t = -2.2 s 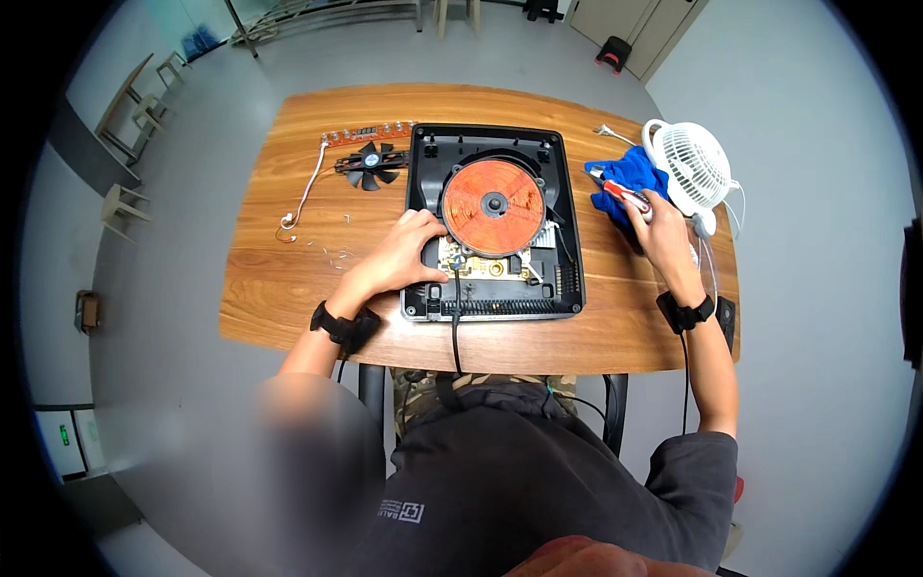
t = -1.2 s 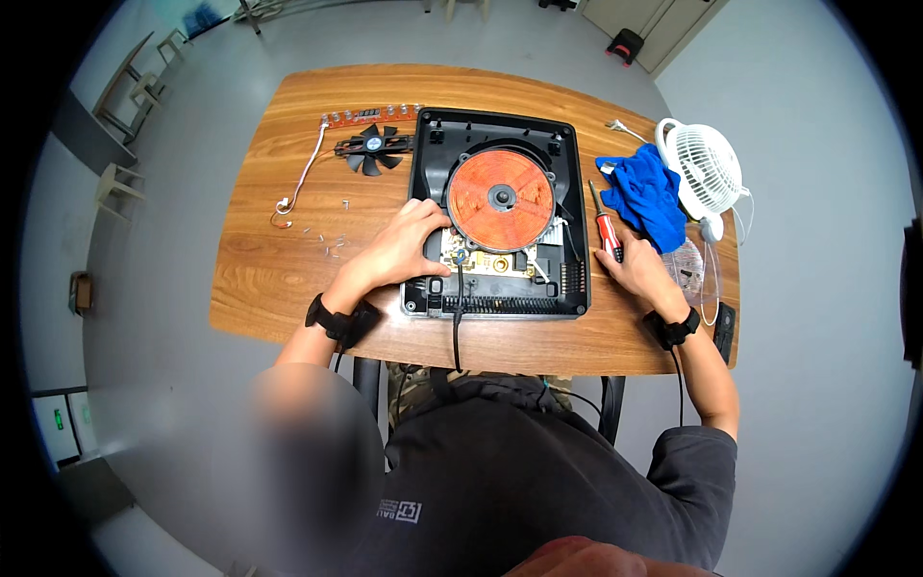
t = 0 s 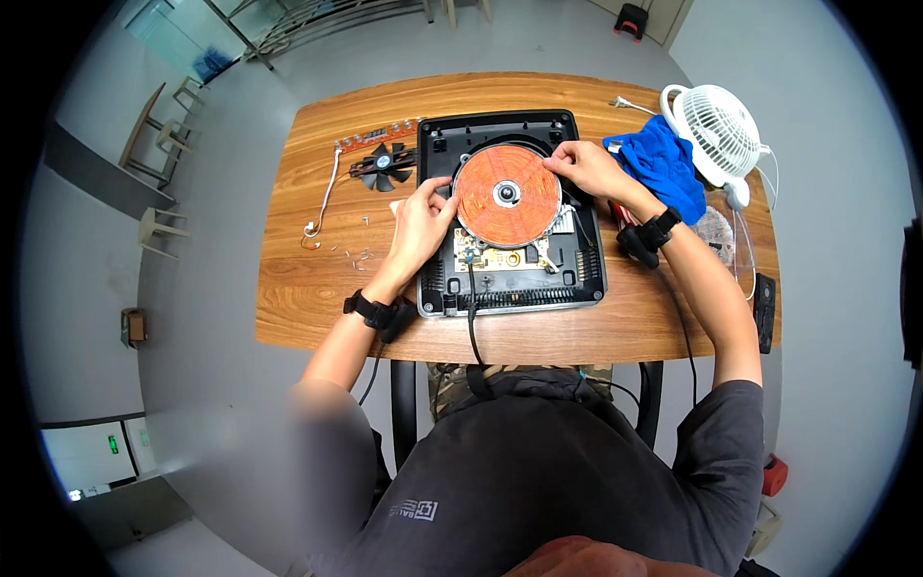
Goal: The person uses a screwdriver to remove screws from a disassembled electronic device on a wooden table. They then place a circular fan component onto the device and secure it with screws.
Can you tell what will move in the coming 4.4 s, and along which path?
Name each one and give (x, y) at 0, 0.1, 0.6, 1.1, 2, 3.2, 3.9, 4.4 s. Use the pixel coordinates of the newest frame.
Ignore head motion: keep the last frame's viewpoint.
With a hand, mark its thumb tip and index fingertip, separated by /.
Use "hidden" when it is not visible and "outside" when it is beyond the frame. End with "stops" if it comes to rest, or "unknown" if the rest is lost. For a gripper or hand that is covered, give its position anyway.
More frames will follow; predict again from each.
round copper induction coil: (506, 195) (507, 194) (505, 193) (508, 200) (519, 218) (515, 229) stops
left hand: (455, 201)/(447, 183) (454, 200)/(446, 183) (452, 197)/(447, 182) (454, 205)/(449, 185) (465, 227)/(461, 202) (470, 248)/(459, 214) (463, 249)/(456, 218) (461, 249)/(455, 218)
right hand: (543, 163)/(556, 169) (544, 164)/(558, 171) (543, 167)/(556, 172) (545, 170)/(556, 176) (558, 188)/(572, 196) (566, 200)/(566, 199) (570, 215)/(561, 199) (567, 215)/(559, 202)

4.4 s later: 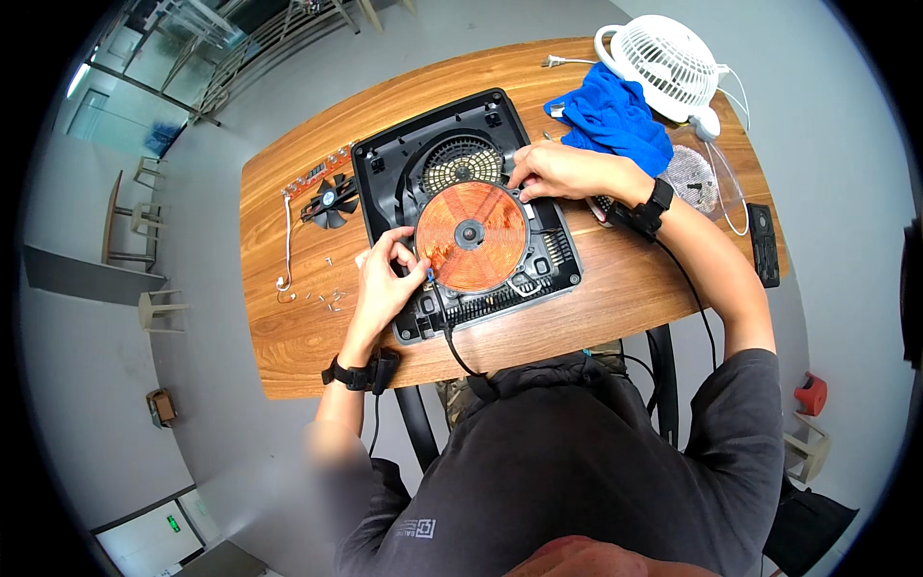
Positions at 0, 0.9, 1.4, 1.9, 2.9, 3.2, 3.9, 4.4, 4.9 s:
red and white screwdriver: (597, 208) (597, 208) (597, 208) (597, 208) (577, 177) (589, 141) (489, 169) (443, 245) (450, 251)
round copper induction coil: (470, 235) (464, 231) (461, 232) (464, 233) (452, 243) stops
left hand: (426, 264)/(412, 234) (420, 267)/(402, 238) (417, 263)/(399, 230) (419, 260)/(405, 222) (316, 296)/(312, 292) (327, 291)/(320, 291) (325, 275)/(318, 270) (421, 268)/(417, 254) (426, 270)/(422, 257)
right hand: (523, 200)/(512, 187) (509, 189)/(497, 179) (508, 189)/(495, 180) (509, 188)/(495, 180) (589, 192)/(598, 169) (602, 147)/(612, 135) (541, 159)/(527, 135) (508, 216)/(492, 193) (508, 222)/(499, 202)

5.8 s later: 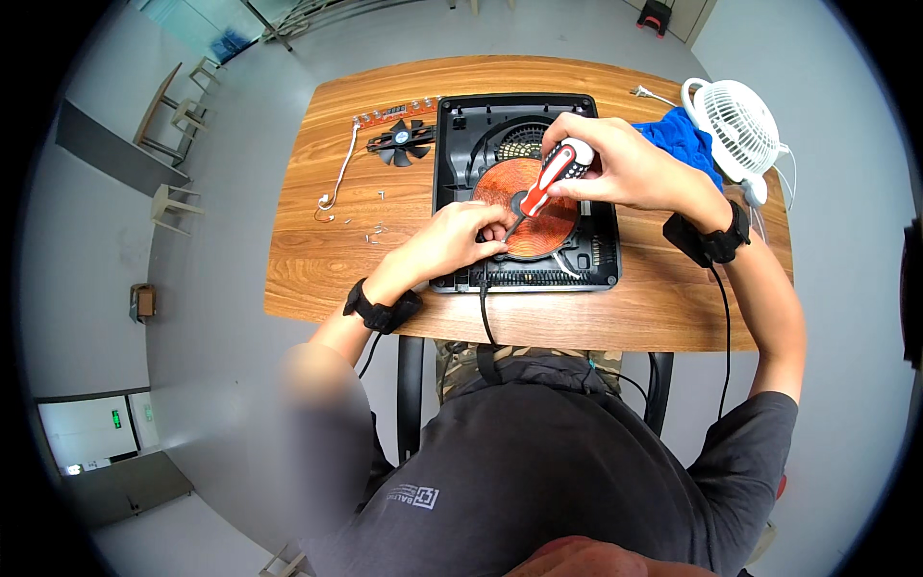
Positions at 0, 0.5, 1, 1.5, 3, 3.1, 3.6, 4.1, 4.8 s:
red and white screwdriver: (549, 179) (538, 194) (533, 195) (528, 196) (494, 222) (492, 215) (496, 211) (496, 218) (491, 226)
left hand: (503, 247)/(508, 226) (498, 237)/(509, 200) (497, 241)/(507, 205) (496, 241)/(508, 205) (496, 242)/(499, 211) (498, 244)/(503, 204) (497, 242)/(496, 216) stops
right hand: (554, 193)/(554, 157) (542, 207)/(537, 170) (540, 209)/(536, 170) (537, 214)/(530, 174) (495, 233)/(481, 195) (476, 227)/(502, 194) (493, 218)/(496, 186) (491, 223)/(471, 188) (481, 239)/(471, 205)

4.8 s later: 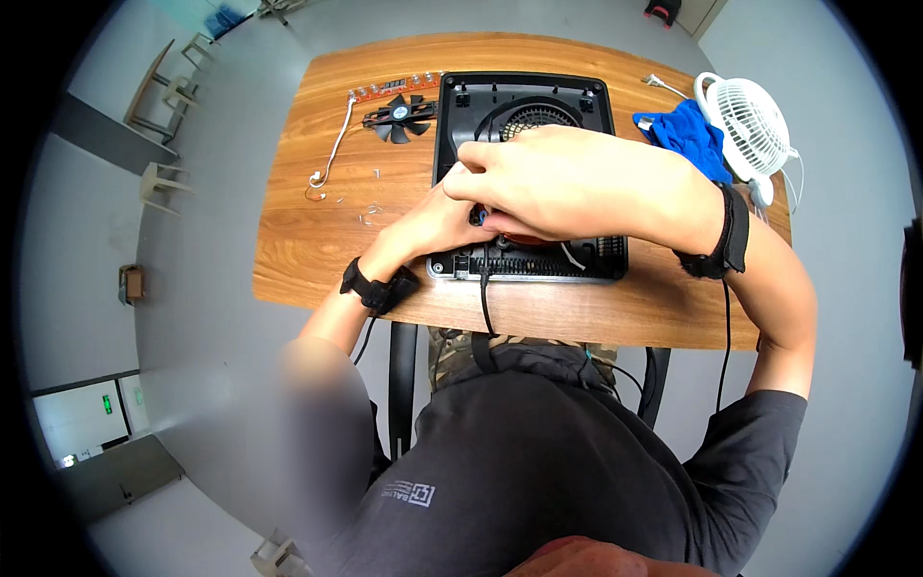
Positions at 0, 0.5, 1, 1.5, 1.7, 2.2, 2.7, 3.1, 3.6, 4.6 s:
red and white screwdriver: (501, 213) (497, 219) (501, 195) (517, 202) (511, 205) (503, 200) (505, 211) (505, 214) (508, 215) (496, 221)
right hand: (490, 226)/(479, 189) (505, 226)/(483, 192) (502, 204)/(498, 165) (501, 198)/(530, 162) (512, 208)/(507, 164) (501, 189)/(511, 156) (485, 198)/(513, 161) (493, 204)/(518, 175) (496, 202)/(516, 171) (510, 220)/(509, 187)

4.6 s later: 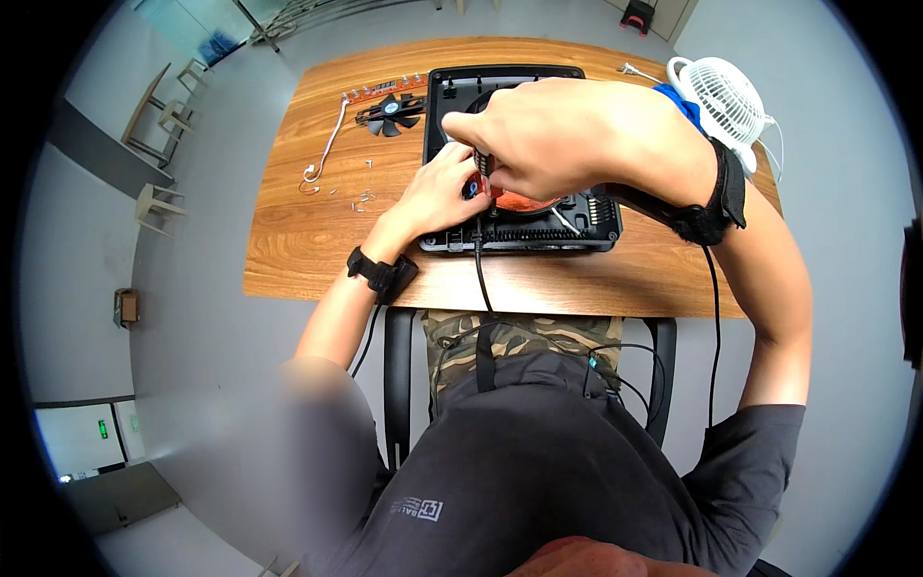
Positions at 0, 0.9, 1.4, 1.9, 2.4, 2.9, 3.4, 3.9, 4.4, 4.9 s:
red and white screwdriver: (485, 170) (486, 159) (488, 160) (481, 179) (477, 164) (476, 168) (474, 172) (471, 168) (489, 128) (511, 127)
left hand: (483, 196)/(485, 168) (488, 200)/(490, 169) (372, 166)/(371, 155) (362, 168)/(367, 154) (366, 168)/(373, 157) (336, 190)/(340, 182) (351, 207)/(349, 201) (339, 204)/(338, 198) (399, 191)/(391, 186) (475, 197)/(469, 187)
right hand: (498, 167)/(494, 138) (485, 162)/(496, 134) (488, 160)/(493, 128) (478, 166)/(487, 136) (484, 165)/(493, 133) (481, 166)/(485, 134) (479, 167)/(484, 137) (476, 169)/(486, 138) (496, 138)/(499, 106) (520, 135)/(518, 104)

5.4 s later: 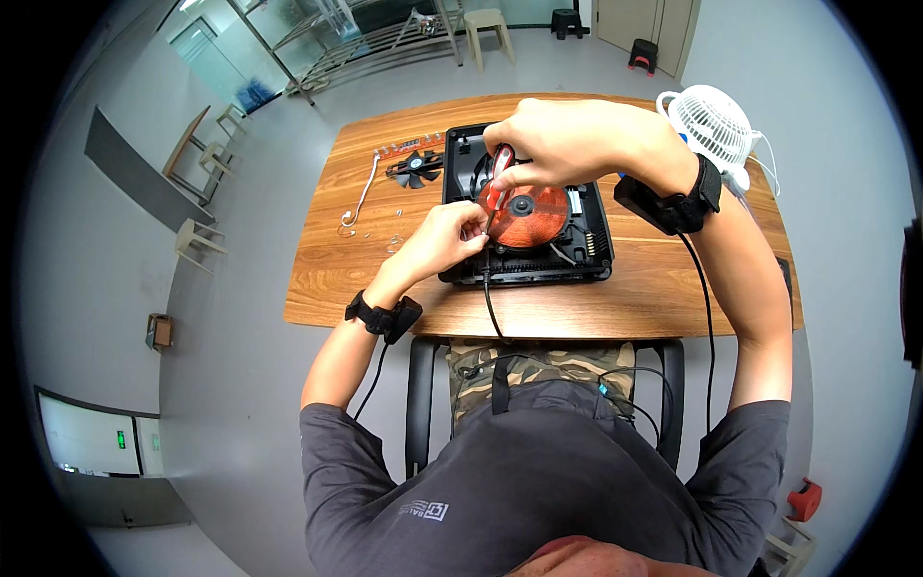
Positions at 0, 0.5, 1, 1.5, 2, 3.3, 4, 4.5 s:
red and white screwdriver: (500, 177) (512, 171) (540, 163) (599, 140) (590, 133) (578, 139) (567, 134) (565, 140)
small silver screw: (486, 234) (491, 227) (519, 220) (573, 178) (568, 165) (563, 172) (561, 173) hidden
left hand: (483, 237)/(478, 230) (490, 229)/(487, 220) (519, 227)/(508, 218) (541, 235)/(551, 172) stops
right hand: (500, 186)/(507, 160) (510, 177)/(524, 151) (537, 173)/(554, 147) (598, 141)/(616, 128) (591, 133)/(611, 121) (574, 134)/(594, 121) (566, 130)/(573, 104) (544, 114)/(573, 116)

